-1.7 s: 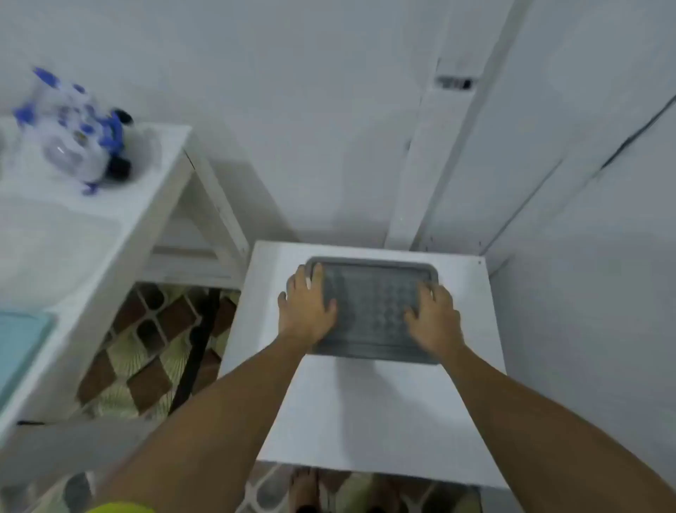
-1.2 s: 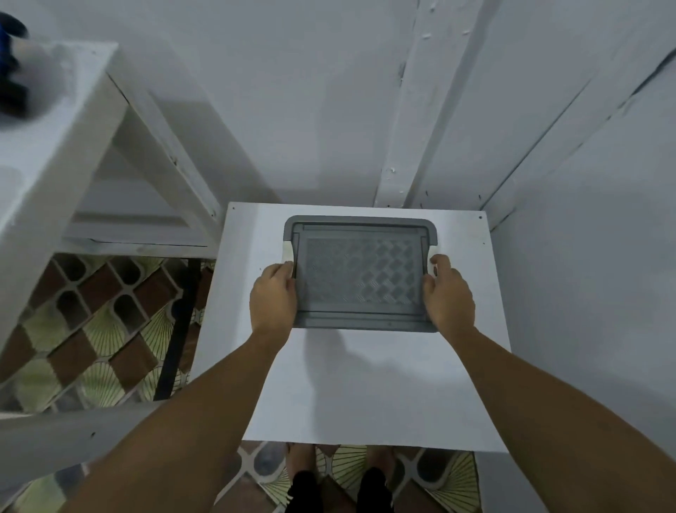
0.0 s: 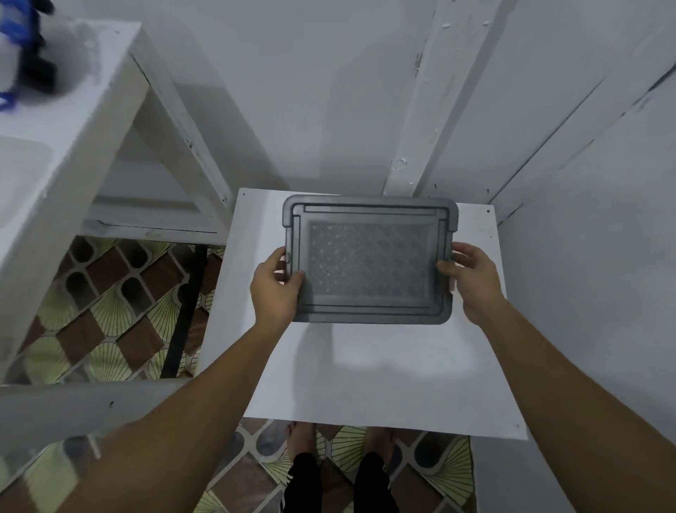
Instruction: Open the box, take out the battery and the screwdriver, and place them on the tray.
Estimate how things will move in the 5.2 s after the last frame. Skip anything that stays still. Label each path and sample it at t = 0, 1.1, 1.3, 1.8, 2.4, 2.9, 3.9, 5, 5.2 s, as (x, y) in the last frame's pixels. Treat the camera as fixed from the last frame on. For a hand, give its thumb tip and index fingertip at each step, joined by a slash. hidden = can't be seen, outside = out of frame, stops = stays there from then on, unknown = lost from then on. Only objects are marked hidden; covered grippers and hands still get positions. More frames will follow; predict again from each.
gray plastic box lid: (370, 259) (359, 374) stops
handful of red, white and gold batteries: hidden (347, 267) (347, 267) (347, 267) (349, 268) (350, 270) (357, 279) (353, 272) (358, 272)
handful of green, blue and white batteries: hidden (372, 270) (372, 270) (372, 270) (366, 267) (368, 267) (372, 275) (380, 265) (382, 259)
left hand: (300, 270)/(284, 249) (312, 369)/(288, 355) (313, 362)/(289, 349) (356, 291)/(350, 264) (355, 292)/(346, 240) (352, 292)/(348, 254) (354, 290)/(361, 252) (350, 277)/(358, 260) (354, 280)/(365, 265)
right hand: (439, 263)/(449, 244) (415, 372)/(424, 358) (412, 368)/(421, 351) (380, 287)/(376, 272) (365, 301)/(368, 243) (363, 293)/(370, 253) (364, 293)/(362, 265) (377, 277)/(371, 263) (375, 272)/(372, 257)

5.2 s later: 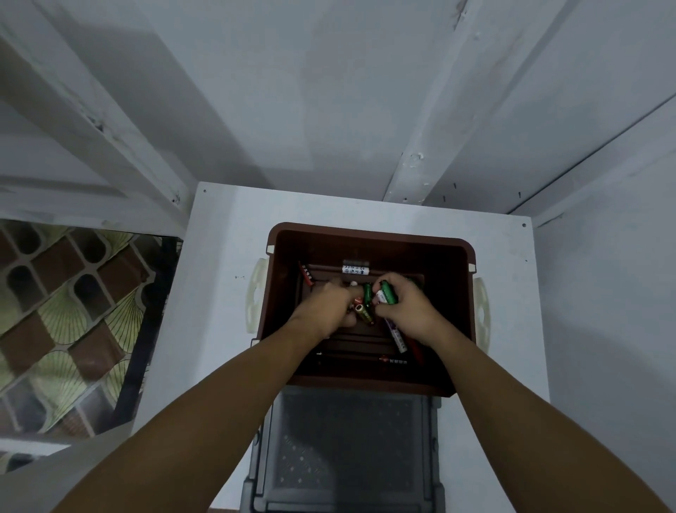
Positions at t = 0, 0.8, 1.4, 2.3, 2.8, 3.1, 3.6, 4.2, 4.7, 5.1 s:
handful of red, white and gold batteries: (353, 303) (344, 287) (358, 299) (328, 285) (327, 280) (328, 272) (318, 269) (328, 290) (328, 310) (344, 324)
handful of green, blue and white batteries: (387, 294) (401, 285) (390, 289) (387, 291) (378, 298) (378, 285) (369, 287) stops
left hand: (348, 317)/(363, 295) (352, 298)/(358, 289) (371, 325)/(375, 304) (338, 285)/(341, 288) (340, 283)/(336, 286) (334, 271)/(325, 267) (325, 274)/(322, 279) (336, 295)/(332, 285) (341, 320)/(330, 323) (352, 332)/(348, 330)
right hand: (376, 310)/(372, 291) (394, 294)/(387, 285) (375, 291)/(379, 283) (376, 293)/(376, 302) (362, 301)/(370, 305) (366, 283)/(374, 281) (359, 286)/(354, 264) (360, 286)/(352, 265) (363, 285)/(350, 264) (365, 285)/(359, 274)

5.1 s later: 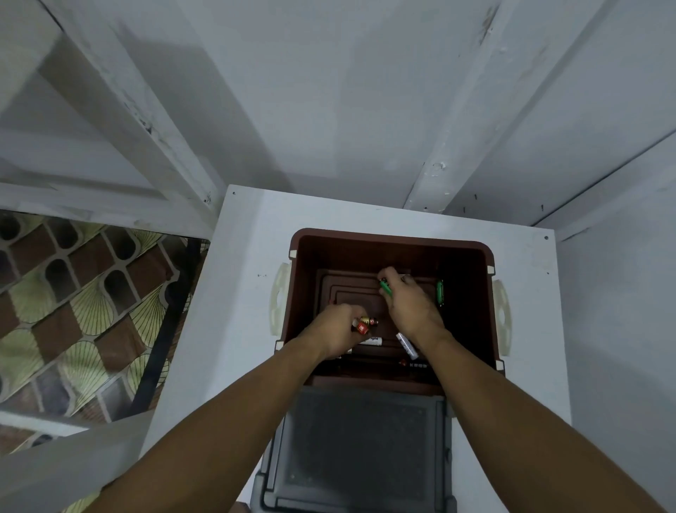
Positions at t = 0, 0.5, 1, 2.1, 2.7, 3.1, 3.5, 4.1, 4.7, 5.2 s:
handful of red, white and gold batteries: (361, 326) (365, 334) (344, 303) (350, 313) (404, 329) (404, 331) (386, 285) hidden hidden hidden
handful of green, blue and white batteries: (387, 288) (400, 280) (403, 278) (398, 281) (445, 278) (477, 283) (485, 274) hidden hidden hidden
red-handled screwdriver: hidden hidden hidden (436, 348) (463, 352) (491, 363) (504, 364) hidden hidden hidden
left hand: (369, 334)/(365, 331) (365, 345)/(366, 329) (359, 302)/(352, 316) (362, 318)/(360, 315) (404, 344)/(414, 339) (410, 344)/(404, 338) (404, 293)/(401, 297) unknown
right hand: (383, 289)/(378, 278) (396, 281)/(412, 278) (398, 280)/(421, 280) (386, 275)/(393, 275) (430, 262)/(435, 278) (469, 260)/(463, 281) (477, 251)/(467, 276) unknown

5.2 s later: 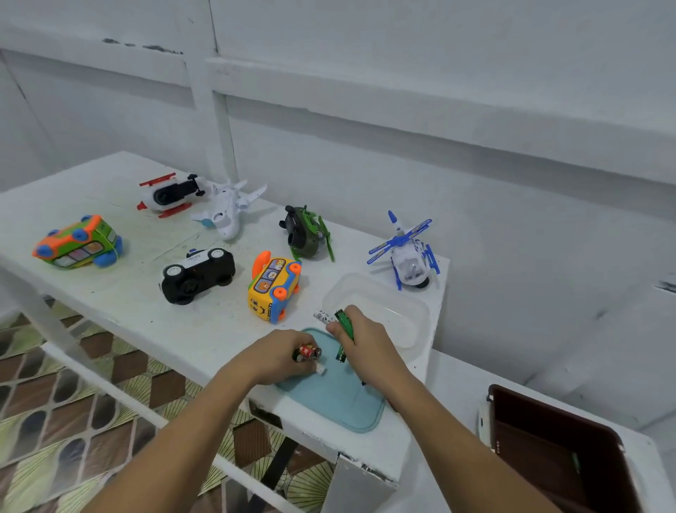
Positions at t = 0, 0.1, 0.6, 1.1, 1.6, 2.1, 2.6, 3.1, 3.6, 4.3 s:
handful of red, white and gold batteries: (306, 353) (301, 348) (299, 340) (311, 333) (309, 337) (317, 345) (322, 349) stops
handful of green, blue and white batteries: (343, 327) (337, 329) (323, 337) (330, 346) (337, 351) (342, 357) stops
left hand: (319, 363)/(318, 356) (314, 358)/(311, 352) (305, 345)/(303, 345) (319, 355)/(307, 313) (313, 355)/(313, 319) (309, 331)/(311, 314) (320, 308)/(322, 309) (329, 319)/(326, 318) (326, 321)/(328, 322) (320, 355)/(329, 331)
right hand: (328, 320)/(348, 333) (321, 322)/(340, 333) (317, 333)/(331, 332) (319, 359)/(316, 320) (343, 361)/(328, 324) (371, 374)/(357, 353) (372, 366)/(355, 351) (383, 362)/(362, 355) (380, 360)/(360, 354) (369, 367)/(357, 355)

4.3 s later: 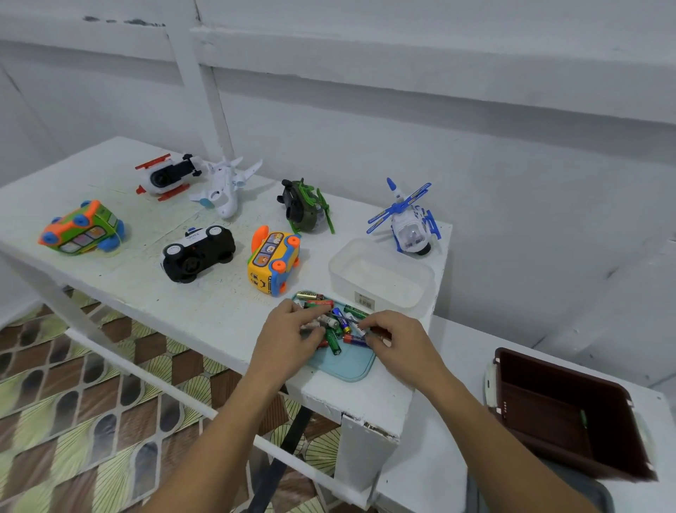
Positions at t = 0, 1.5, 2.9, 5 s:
few white, red and black batteries: hidden (526, 422) (514, 404) (523, 410)
left hand: (321, 323)/(329, 301) (534, 431)/(533, 426) (515, 399)/(512, 400) (527, 412)/(528, 409)
right hand: (370, 333)/(358, 322) (594, 447)/(577, 441) (582, 420)/(581, 405) unknown

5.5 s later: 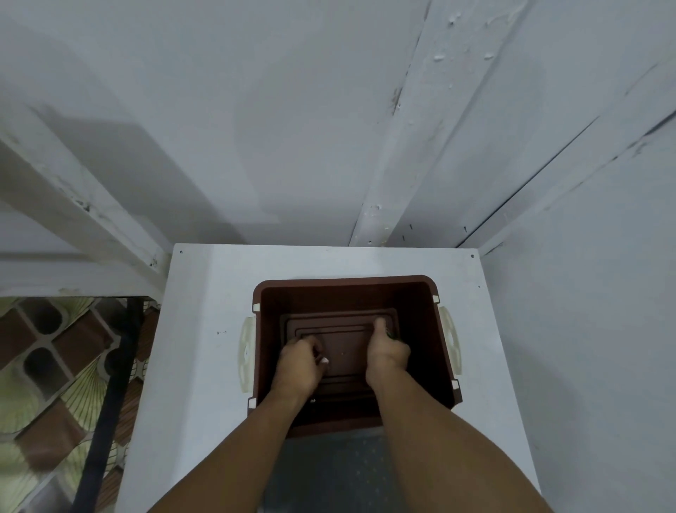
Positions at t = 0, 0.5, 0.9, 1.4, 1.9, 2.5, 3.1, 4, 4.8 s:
few white, red and black batteries: (321, 360) (317, 362) (304, 396) hidden hidden (276, 365) hidden hidden hidden
few green and dark blue batteries: hidden (376, 360) (379, 372) (381, 374) (383, 374) (412, 376) hidden hidden hidden
left hand: (324, 358)/(320, 349) (321, 363)/(317, 354) (312, 376)/(317, 387) (327, 395)/(299, 371) (316, 388)/(298, 376) (334, 348)/(296, 372) unknown
right hand: (374, 316)/(377, 337) (351, 362)/(358, 350) (364, 375)/(353, 354) (369, 372)/(358, 361) (368, 369)/(358, 359) (379, 349)/(365, 337) unknown

